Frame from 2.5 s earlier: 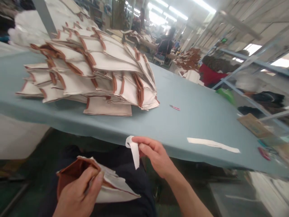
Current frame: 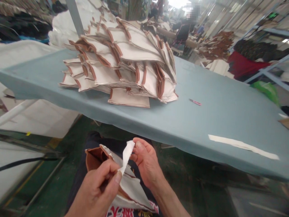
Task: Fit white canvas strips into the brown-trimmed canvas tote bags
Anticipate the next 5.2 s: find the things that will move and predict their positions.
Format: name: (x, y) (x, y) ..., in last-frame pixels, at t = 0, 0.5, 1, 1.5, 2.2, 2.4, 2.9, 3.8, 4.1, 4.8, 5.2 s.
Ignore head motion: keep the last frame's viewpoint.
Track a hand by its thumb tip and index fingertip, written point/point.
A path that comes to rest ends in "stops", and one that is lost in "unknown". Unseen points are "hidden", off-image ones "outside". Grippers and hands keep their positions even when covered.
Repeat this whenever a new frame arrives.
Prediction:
brown-trimmed canvas tote bag: (121, 178) (121, 180) (120, 182) (120, 184) (110, 179) (111, 182) (109, 177) (115, 175) (107, 166) (104, 166) (104, 167)
white canvas strip: (127, 156) (139, 157) (135, 160) (125, 166) (118, 161) (117, 160) (125, 155) (131, 157) (116, 172) (117, 162) (115, 162)
right hand: (136, 141)/(132, 142) (147, 133)/(141, 134) (136, 136)/(137, 143) (125, 144)/(126, 152) (116, 166)/(116, 157) (122, 161)/(116, 161) (122, 155)/(123, 158) (129, 159)/(133, 167) (115, 168)/(119, 176) (116, 157)/(118, 162) (116, 158)/(118, 163)

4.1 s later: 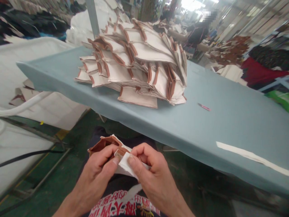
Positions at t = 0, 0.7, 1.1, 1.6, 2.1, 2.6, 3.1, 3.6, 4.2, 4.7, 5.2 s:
brown-trimmed canvas tote bag: (117, 158) (114, 157) (114, 158) (116, 159) (116, 163) (117, 164) (118, 166) (118, 169) (114, 170) (110, 163) (112, 174)
white canvas strip: (127, 164) (126, 156) (125, 155) (124, 157) (121, 163) (120, 165) (121, 166) (124, 171) (127, 183) (135, 190) (120, 188)
left hand: (119, 154)/(124, 163) (121, 156)/(125, 160) (124, 153)/(124, 162) (120, 152)/(122, 164) (118, 157)/(118, 171) (115, 160)/(118, 171) (116, 162)/(117, 175) (118, 162)/(115, 179) (119, 165)/(115, 183) (130, 175)/(119, 179) (111, 168)/(105, 175)
right hand: (127, 160)/(129, 168) (126, 151)/(127, 156) (126, 151)/(126, 156) (124, 152)/(126, 154) (123, 155)/(121, 162) (122, 156)/(122, 162) (121, 157)/(122, 162) (119, 157)/(125, 154) (122, 163)/(122, 164) (123, 160)/(125, 166) (115, 159)/(118, 163)

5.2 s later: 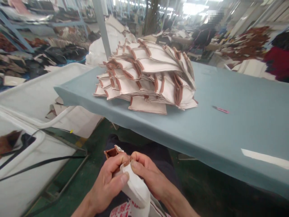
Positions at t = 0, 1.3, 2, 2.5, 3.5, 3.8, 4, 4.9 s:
brown-trimmed canvas tote bag: (129, 178) (129, 170) (135, 173) (135, 175) (136, 178) (138, 180) (138, 182) (138, 178)
white canvas strip: (137, 192) (144, 202) (142, 198) (143, 203) (142, 204) (141, 204) (141, 205) (148, 210)
left hand: (128, 171)/(122, 179) (134, 182)/(125, 195) (135, 173)/(130, 189) (135, 172)/(135, 183) (131, 181)/(136, 184) (128, 187)/(143, 185) (126, 181)/(142, 182) (137, 180)/(126, 197)
right hand: (131, 163)/(133, 168) (128, 211)/(138, 173) (145, 176)/(149, 183) (139, 179)/(145, 179) (136, 187)/(144, 187) (138, 186)/(149, 188) (136, 184)/(147, 184) (141, 198)/(155, 197)

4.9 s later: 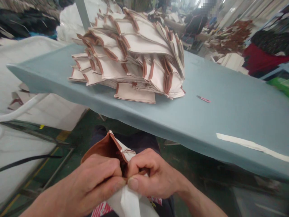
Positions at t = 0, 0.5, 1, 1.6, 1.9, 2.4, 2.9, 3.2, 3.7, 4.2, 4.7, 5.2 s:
brown-trimmed canvas tote bag: (120, 172) (121, 173) (128, 175) (134, 172) (133, 173) (133, 172) (131, 171) (131, 171) (131, 171) (131, 173) (131, 175) (132, 178)
white canvas strip: (130, 203) (131, 196) (132, 201) (136, 196) (138, 199) (137, 195) (135, 193) (136, 192) (134, 190) (131, 188) (131, 186) (130, 185)
left hand: (119, 174)/(106, 192) (111, 164)/(108, 182) (130, 165)/(114, 184) (129, 167)/(123, 183) (138, 169)/(115, 185) (131, 168)/(116, 183) (133, 159)/(116, 177) (133, 163)/(117, 179) (135, 162)/(116, 175) (130, 159)/(118, 171) (131, 157)/(120, 170) (129, 154)/(123, 166)
right hand: (120, 195)/(138, 188) (124, 177)/(136, 180) (124, 178)/(139, 179) (136, 171)/(140, 179) (137, 180)/(140, 184) (134, 170)/(140, 178) (135, 168)/(140, 177) (134, 169)/(138, 175) (134, 168)/(136, 173) (132, 167)/(135, 171) stops

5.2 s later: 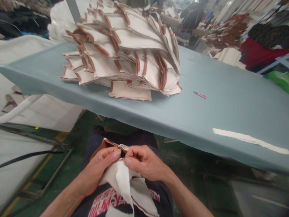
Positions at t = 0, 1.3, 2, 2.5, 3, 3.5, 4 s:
brown-trimmed canvas tote bag: (126, 177) (125, 179) (126, 179) (124, 181) (124, 183) (124, 184) (124, 186)
white canvas strip: (124, 184) (123, 185) (123, 185) (122, 188) (122, 190) (122, 191) (122, 194)
left hand: (122, 153)/(117, 166) (122, 151)/(121, 159) (123, 151)/(120, 160) (121, 154)/(117, 165) (122, 156)/(124, 160) stops

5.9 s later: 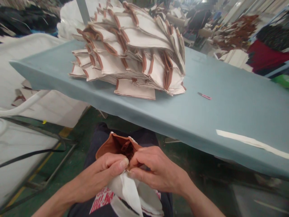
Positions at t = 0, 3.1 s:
brown-trimmed canvas tote bag: (126, 172) (143, 160)
white canvas strip: (131, 194) (116, 177)
left hand: (135, 163)/(114, 179) (109, 156)/(113, 154)
right hand: (126, 172)/(134, 178) (170, 109)/(167, 131)

